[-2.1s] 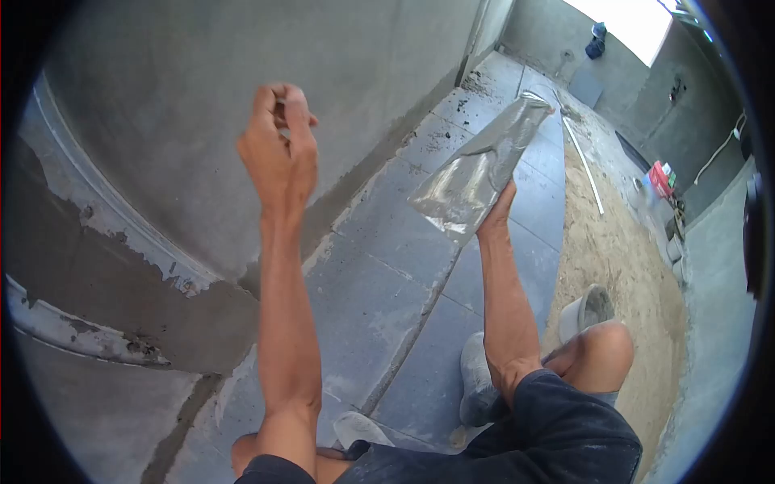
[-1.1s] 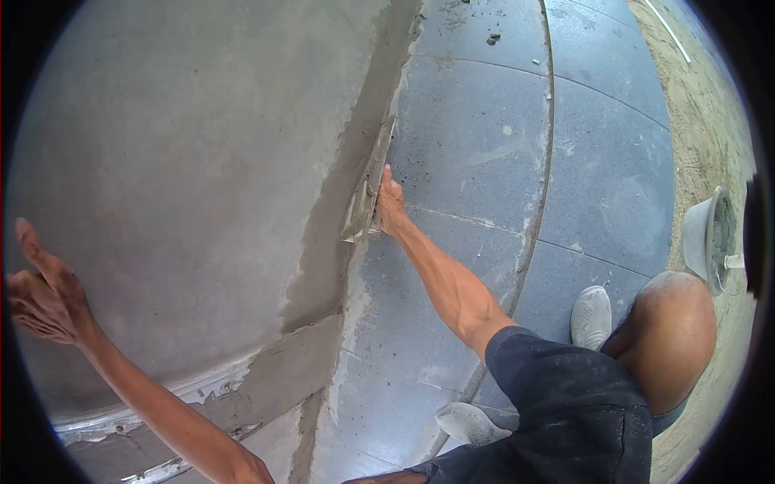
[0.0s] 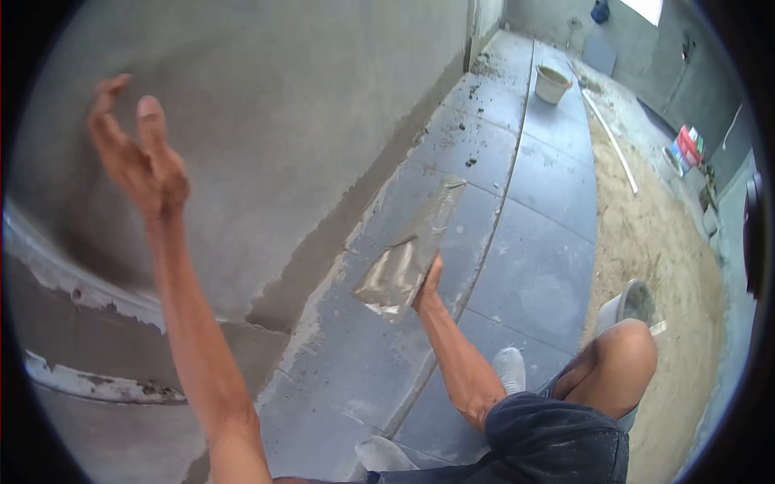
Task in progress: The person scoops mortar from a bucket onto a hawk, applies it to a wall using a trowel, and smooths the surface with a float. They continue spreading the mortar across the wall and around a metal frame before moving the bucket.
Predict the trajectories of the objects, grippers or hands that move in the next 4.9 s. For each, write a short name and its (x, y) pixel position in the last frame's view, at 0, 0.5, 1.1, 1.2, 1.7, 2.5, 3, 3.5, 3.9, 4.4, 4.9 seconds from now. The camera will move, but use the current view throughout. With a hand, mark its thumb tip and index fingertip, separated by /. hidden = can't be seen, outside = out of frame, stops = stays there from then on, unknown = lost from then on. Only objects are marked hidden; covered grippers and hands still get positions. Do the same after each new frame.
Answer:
large flat plastering float: (409, 252) (457, 164) (553, 238) (546, 240) (586, 306) (584, 293) (646, 320) (630, 333) (613, 315) (637, 312) (571, 279)
pointed trowel with pale handle: (651, 330) (651, 330) (651, 330) (651, 330) (641, 331) (675, 319) (669, 347) (662, 330) (666, 329) (663, 349) (664, 315)
left hand: (144, 98)/(131, 78) (433, 202)/(477, 243) (536, 251)/(553, 263) (521, 259)/(533, 270) (574, 318)/(579, 325) (576, 296)/(575, 303) (638, 328)/(635, 334) (623, 342)/(619, 337) (607, 328)/(599, 324) (628, 317)/(629, 332) (559, 296)/(563, 310)
right hand: (434, 241)/(407, 235) (483, 132)/(445, 145) (622, 251)/(621, 251) (653, 266)/(656, 277) (644, 337)/(650, 336) (680, 339)/(683, 337) (665, 386)/(675, 370) (656, 358)/(662, 348) (665, 355)/(668, 348) (662, 383)/(674, 366) (669, 332)/(667, 328)

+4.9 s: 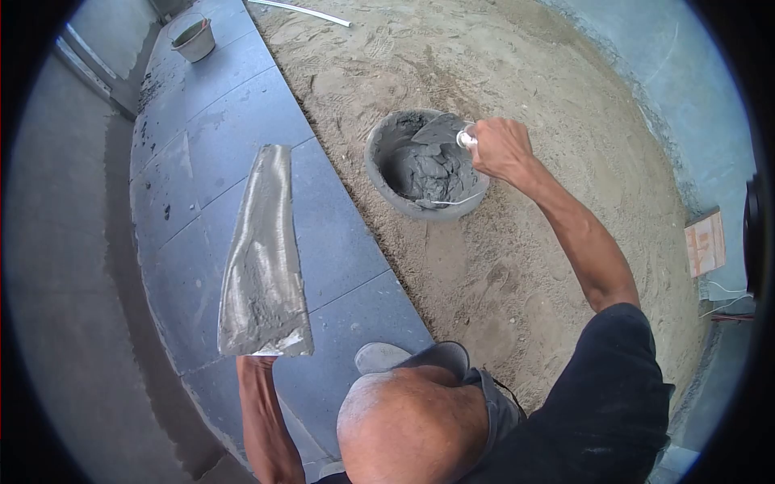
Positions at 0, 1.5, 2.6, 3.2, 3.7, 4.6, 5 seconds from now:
large flat plastering float: (264, 257) (334, 219) (320, 199) (220, 260) (119, 353) (87, 387) (131, 366)
pointed trowel with pale handle: (451, 133) (479, 159) (472, 175) (459, 172) hidden hidden hidden
left hand: (265, 291)/(291, 288) (311, 235)/(345, 235) (301, 221)/(326, 220) (246, 298)/(242, 257) (151, 386)/(139, 330) (125, 423)/(119, 401) (141, 366)/(138, 358)
right hand: (480, 146)/(474, 142) (515, 163)/(519, 179) (513, 214)/(510, 200) (464, 151)/(473, 153) (268, 366)/(247, 326) (118, 373)/(111, 356) (161, 347)/(166, 336)

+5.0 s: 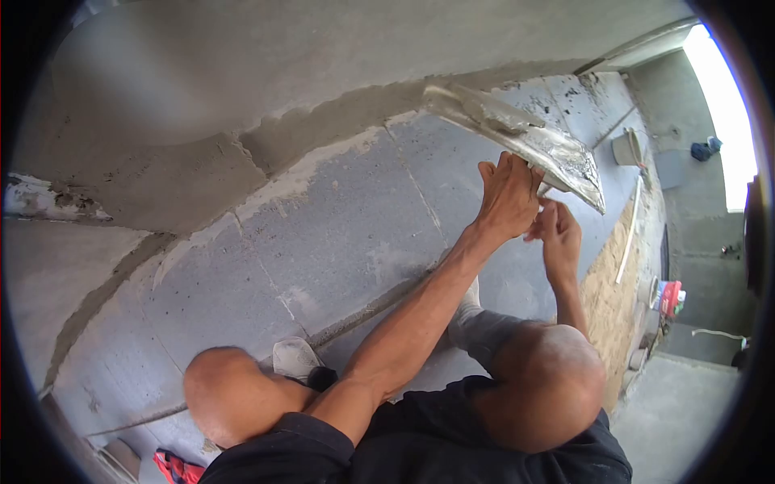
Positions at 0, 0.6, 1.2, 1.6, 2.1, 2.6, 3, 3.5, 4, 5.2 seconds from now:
large flat plastering float: (523, 139) (427, 139) (402, 147) (347, 140) (352, 120) (349, 136) (362, 104) (344, 142) (361, 116) (370, 127)
left hand: (539, 172)/(534, 162) (446, 151)/(429, 145) (417, 200)/(387, 186) (366, 354)/(328, 340) (415, 375)/(386, 359) (420, 369)/(393, 360) (414, 369)/(388, 360) (414, 373)/(387, 365) (422, 372)/(394, 368) (418, 376)/(390, 372)
right hand: (542, 206)/(536, 205) (463, 180)/(455, 152) (411, 169)/(410, 152) (356, 160)/(364, 153) (363, 139)/(376, 135) (357, 152)/(366, 147) (363, 125)/(377, 129) (355, 157)/(361, 152) (368, 133)/(379, 129) (373, 142)/(382, 137)

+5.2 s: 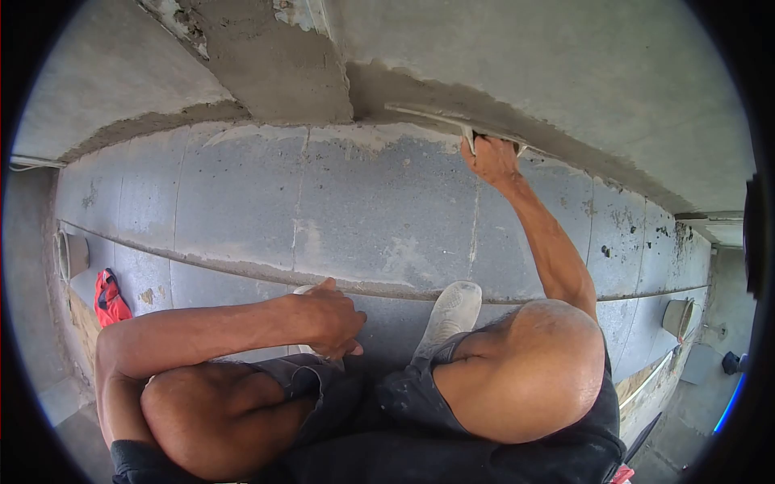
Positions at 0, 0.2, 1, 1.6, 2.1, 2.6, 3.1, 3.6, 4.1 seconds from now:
large flat plastering float: (470, 125) (461, 134) (476, 134) (437, 124) (487, 140) (463, 130) (506, 114) (462, 121) (496, 141)
left hand: (353, 355)/(333, 335) (355, 352)/(335, 333) (357, 345)/(341, 324) (353, 351)/(337, 330) (358, 346)/(339, 325) (358, 348)/(340, 328) (363, 338)/(347, 318) (356, 339)/(338, 320) (359, 339)/(339, 320)
right hand: (465, 137)/(475, 141) (456, 152)/(465, 155) (476, 145)/(487, 147) (436, 139)/(447, 145) (487, 149)/(499, 153) (462, 146)/(471, 150) (495, 134)/(503, 146) (459, 136)/(475, 146) (495, 150)/(507, 158)

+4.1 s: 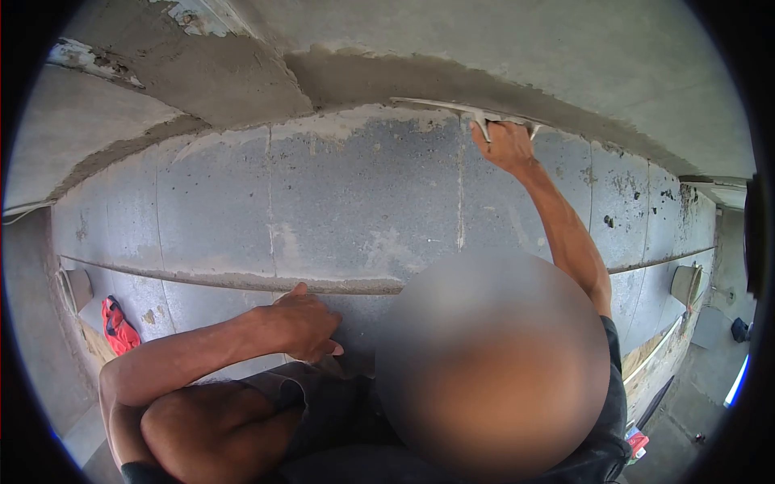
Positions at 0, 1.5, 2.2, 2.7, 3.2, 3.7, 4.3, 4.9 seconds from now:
large flat plastering float: (475, 113) (469, 115) (526, 122) (499, 104) (540, 127) (508, 114) (527, 121) (594, 155)
left hand: (338, 351)/(318, 331) (334, 351)/(313, 329) (339, 344)/(317, 323) (338, 342)/(320, 320) (337, 338)/(317, 318) (331, 339)/(311, 322) (335, 329)/(315, 313) (331, 323)/(312, 307)
right hand: (474, 123)/(490, 130) (469, 131)/(484, 139) (522, 130)/(534, 141) (498, 119)/(516, 129) (541, 135)/(554, 146) (506, 128)/(520, 143) (525, 134)/(537, 147) (587, 159)/(593, 160)

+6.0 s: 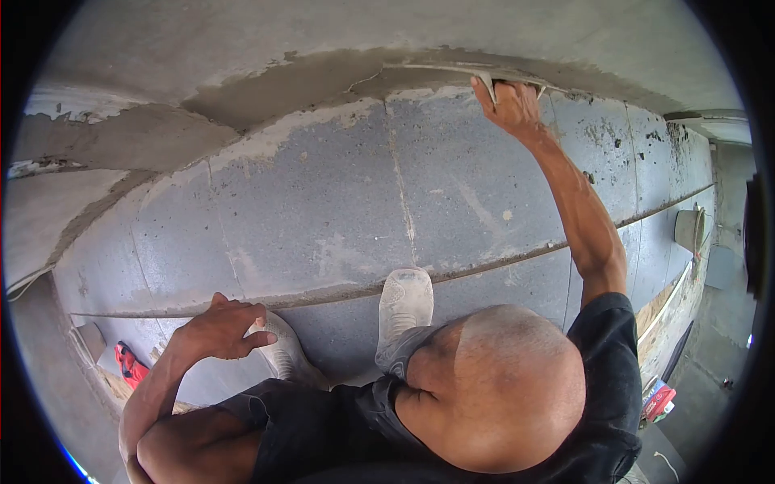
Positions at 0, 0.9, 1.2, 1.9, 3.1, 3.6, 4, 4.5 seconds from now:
large flat plastering float: (478, 73) (414, 68) (432, 50) (396, 89) (573, 224) (591, 276) hidden hidden
left hand: (272, 344)/(257, 329) (268, 348)/(253, 334) (269, 344)/(253, 329) (268, 351)/(254, 337) (246, 316)/(231, 298) (154, 310)/(163, 287) unknown
right hand: (475, 81)/(494, 89) (411, 82)/(443, 98) (429, 70)/(462, 90) (398, 102)/(422, 110) (565, 232)/(573, 230) (582, 286)/(597, 277) unknown

